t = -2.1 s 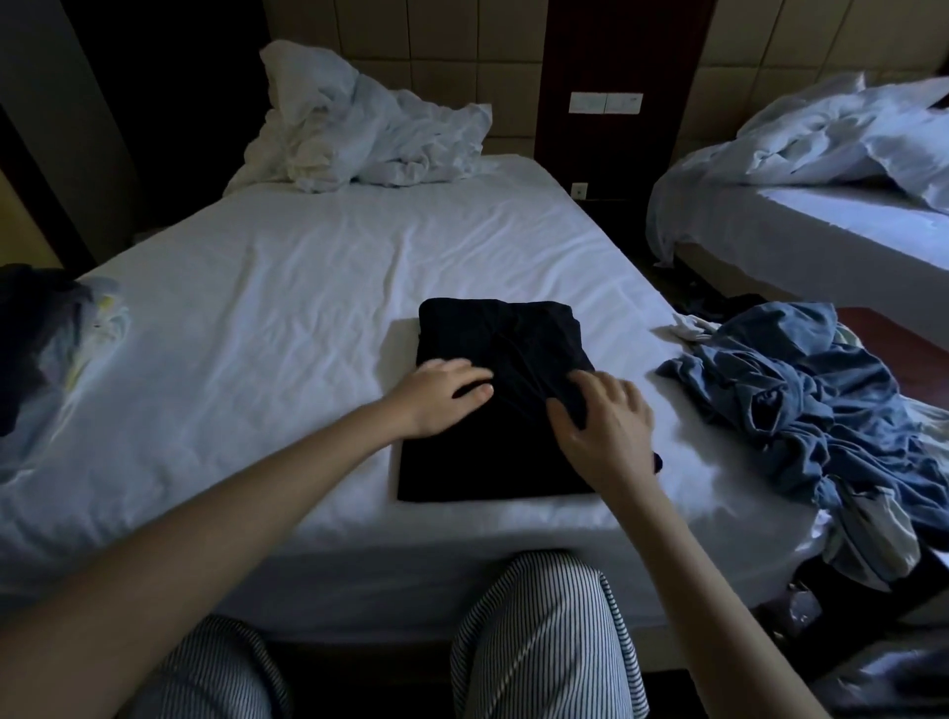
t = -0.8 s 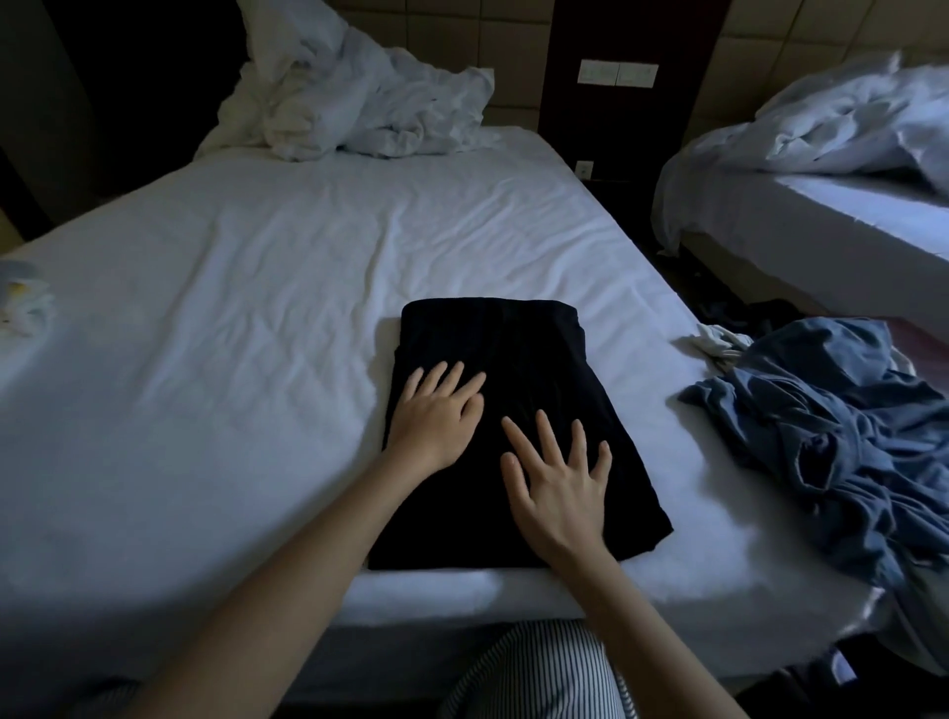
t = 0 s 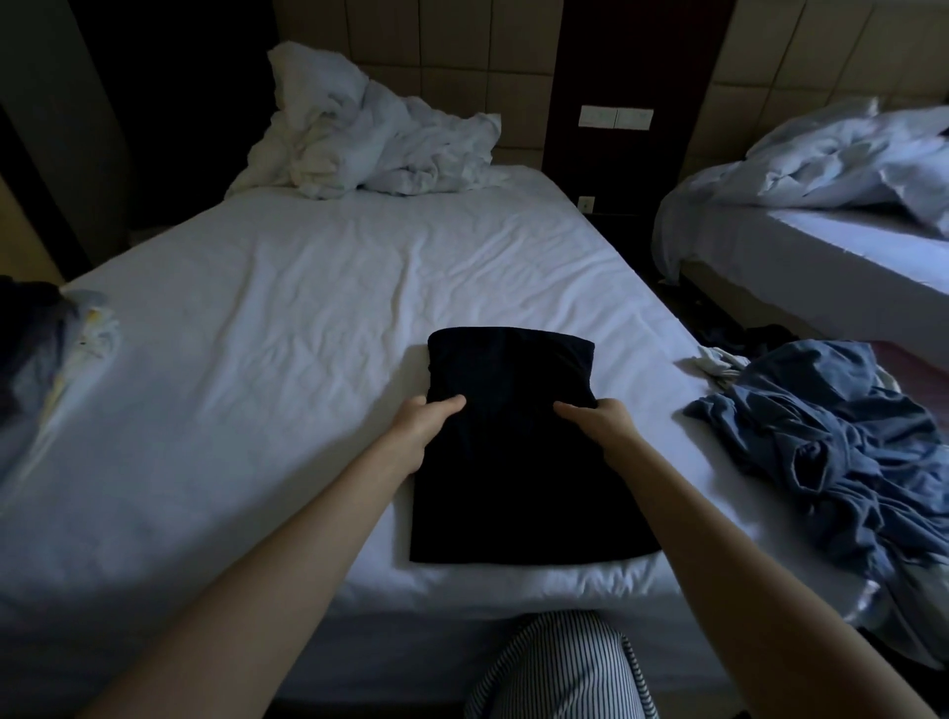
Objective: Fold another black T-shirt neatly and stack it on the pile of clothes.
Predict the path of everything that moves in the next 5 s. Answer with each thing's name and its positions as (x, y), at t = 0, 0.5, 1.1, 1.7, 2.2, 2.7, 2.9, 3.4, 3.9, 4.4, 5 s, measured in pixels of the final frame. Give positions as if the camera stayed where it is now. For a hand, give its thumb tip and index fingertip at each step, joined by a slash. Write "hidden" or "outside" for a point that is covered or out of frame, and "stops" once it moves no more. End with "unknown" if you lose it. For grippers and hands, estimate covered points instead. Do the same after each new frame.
black T-shirt: (515, 437) (501, 425) (419, 425) (249, 390) (85, 359) outside outside outside outside stops
left hand: (466, 398)/(453, 407) (421, 366)/(427, 372) (310, 354)/(325, 359) (111, 342)/(133, 350) outside outside outside outside outside outside/(6, 314) outside
right hand: (553, 403)/(568, 422) (560, 369)/(556, 384) (467, 359)/(468, 379) (297, 315)/(355, 271) (112, 267)/(163, 204) outside/(6, 266) outside outside outside outside outside

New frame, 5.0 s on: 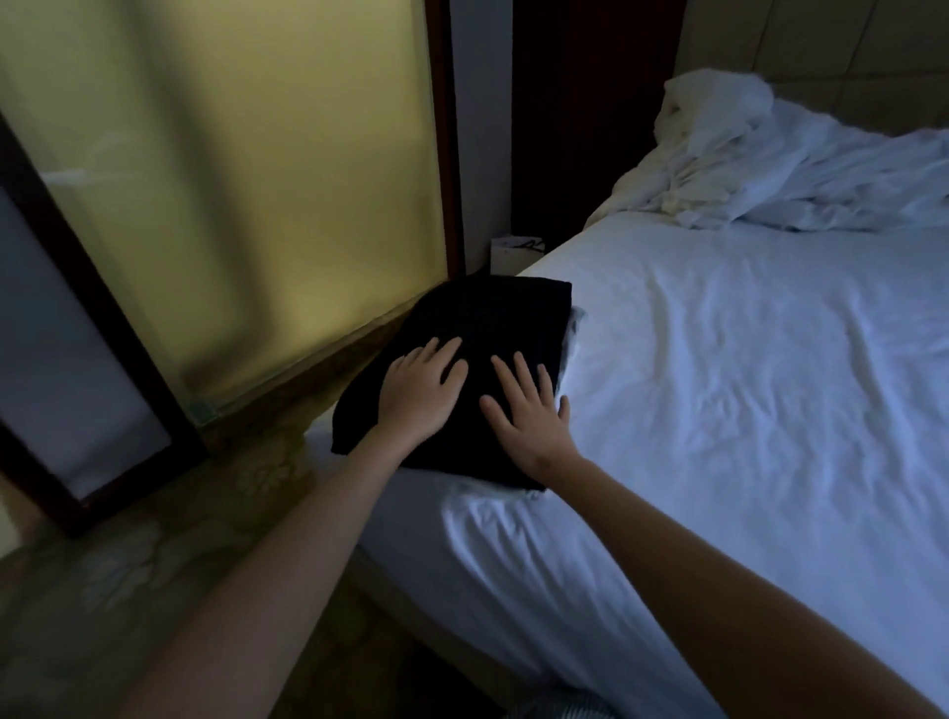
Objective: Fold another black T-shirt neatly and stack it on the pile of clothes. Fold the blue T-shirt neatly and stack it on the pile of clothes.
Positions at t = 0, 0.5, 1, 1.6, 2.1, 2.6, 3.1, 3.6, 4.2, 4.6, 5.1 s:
left hand: (461, 357)/(456, 333) (614, 447)/(615, 441) outside outside outside outside outside outside (927, 445)/(869, 428) outside/(906, 267) outside
right hand: (481, 396)/(495, 353) (670, 450)/(656, 415) outside outside unknown

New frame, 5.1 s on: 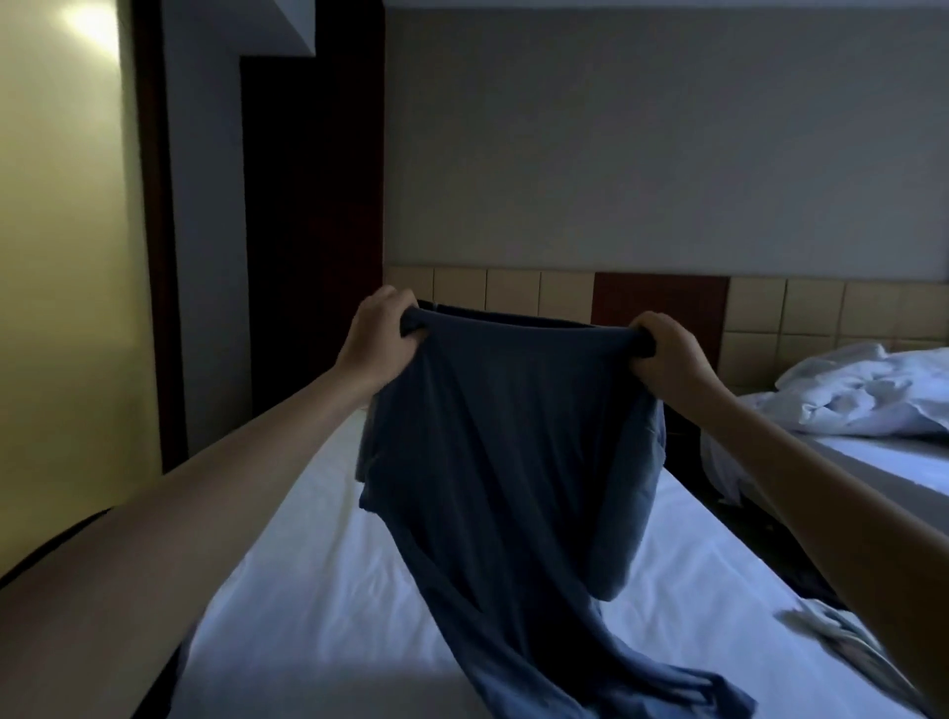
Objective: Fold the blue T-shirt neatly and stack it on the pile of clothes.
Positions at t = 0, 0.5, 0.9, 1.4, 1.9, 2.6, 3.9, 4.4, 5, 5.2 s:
blue T-shirt: (512, 482) (537, 584) (541, 626) (522, 606) (497, 544) (511, 590) (500, 684) (504, 710) (504, 576) (495, 407)
left hand: (422, 326)/(414, 325) (433, 454)/(445, 447) (410, 572)/(398, 561) (407, 516)/(397, 498) (392, 408)/(397, 412) (388, 420)/(383, 397) (364, 587)/(369, 577) (357, 635)/(346, 631) (384, 520)/(377, 521) (401, 383)/(394, 386)
right hand: (639, 360)/(628, 342) (653, 457)/(639, 457) (652, 562)/(663, 546) (630, 479)/(629, 482) (648, 425)/(637, 420) (641, 419)/(639, 395) (613, 602)/(616, 590) (630, 651)/(642, 638) (581, 501)/(580, 484) (583, 390)/(573, 375)

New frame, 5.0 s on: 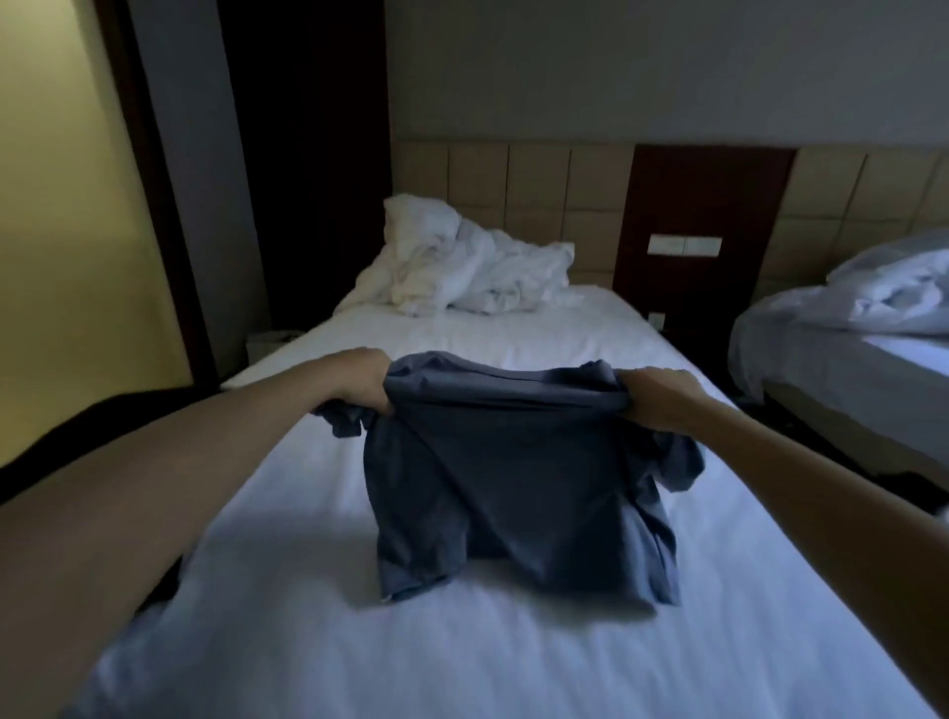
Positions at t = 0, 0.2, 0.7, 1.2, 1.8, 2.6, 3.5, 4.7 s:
blue T-shirt: (516, 474) (511, 295) (491, 427) (487, 434) (488, 470) (488, 481) (474, 484) (469, 489)
left hand: (386, 414)/(378, 415) (401, 263)/(393, 267) (432, 479)/(418, 463) (424, 493)/(414, 480) (403, 566)/(407, 551) (412, 555)/(395, 573) (276, 506)/(290, 495) (325, 454)/(330, 477)
right hand: (607, 397)/(606, 380) (618, 271)/(607, 254) (564, 486)/(565, 454) (574, 490)/(571, 483) (595, 564)/(585, 539) (564, 605)/(555, 564) (378, 580)/(379, 589) (368, 592)/(362, 588)

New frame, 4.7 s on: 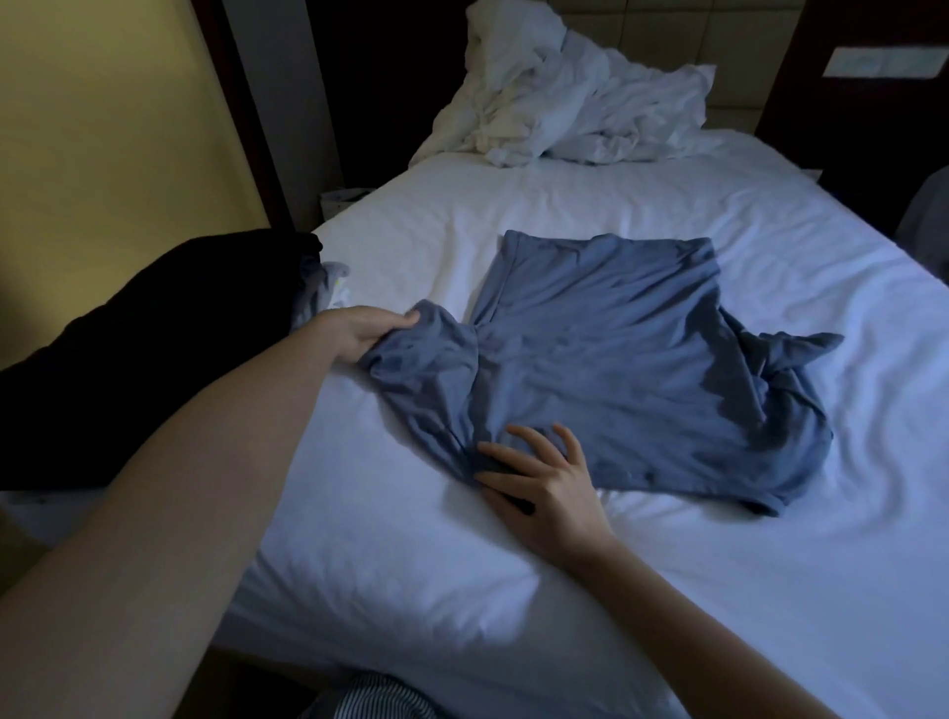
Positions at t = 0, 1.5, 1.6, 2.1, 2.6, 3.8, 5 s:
blue T-shirt: (601, 371) (596, 367) (602, 369) (607, 367) (606, 372) (626, 369) (644, 372)
left hand: (423, 317)/(429, 344) (805, 476)/(768, 470) (769, 440)/(755, 457) (768, 465)/(749, 475) (776, 470)/(752, 472) (809, 415)/(814, 411) (644, 502)/(635, 464)
right hand: (484, 476)/(476, 470) (850, 489)/(810, 457) (858, 477)/(828, 455) (847, 401)/(872, 378) (869, 403)/(852, 396) (931, 349)/(938, 355) (778, 498)/(754, 460)

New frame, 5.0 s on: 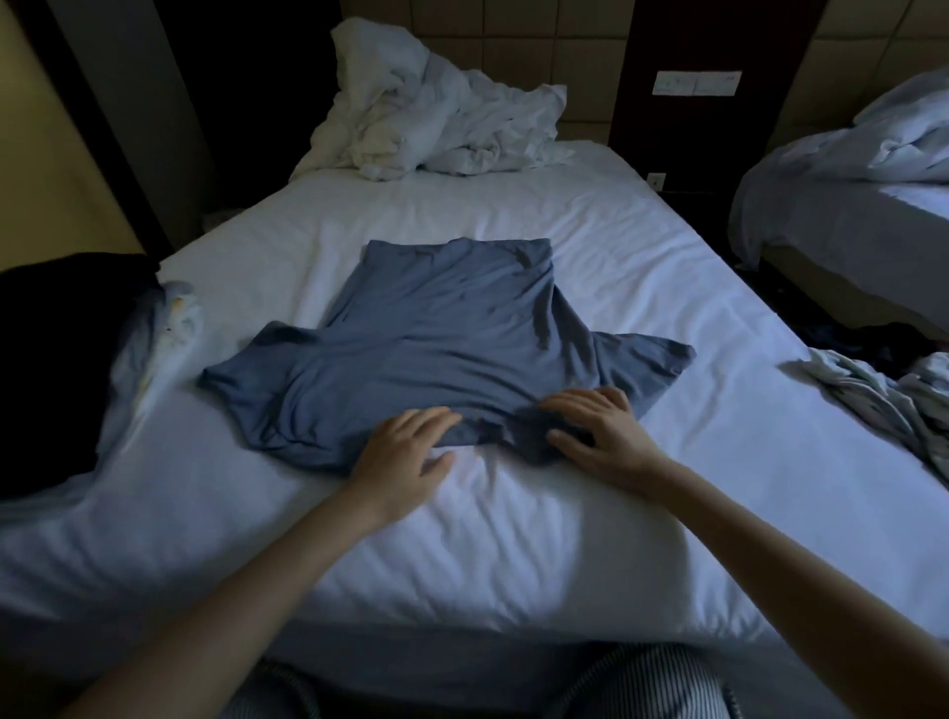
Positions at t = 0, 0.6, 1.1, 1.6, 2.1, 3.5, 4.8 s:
blue T-shirt: (445, 348) (433, 365) (421, 425) (442, 394) (434, 398) (448, 399) (490, 411)
left hand: (450, 455)/(452, 427) (331, 461)/(326, 454) (330, 552)/(329, 536) (222, 431)/(212, 439) (188, 397)/(220, 401) (417, 413)/(414, 390) (631, 375)/(621, 375)
right hand: (543, 433)/(542, 409) (565, 454)/(554, 440) (544, 562)/(554, 551) (241, 558)/(274, 462) (251, 544)/(247, 497) (561, 455)/(561, 428) (672, 419)/(702, 369)

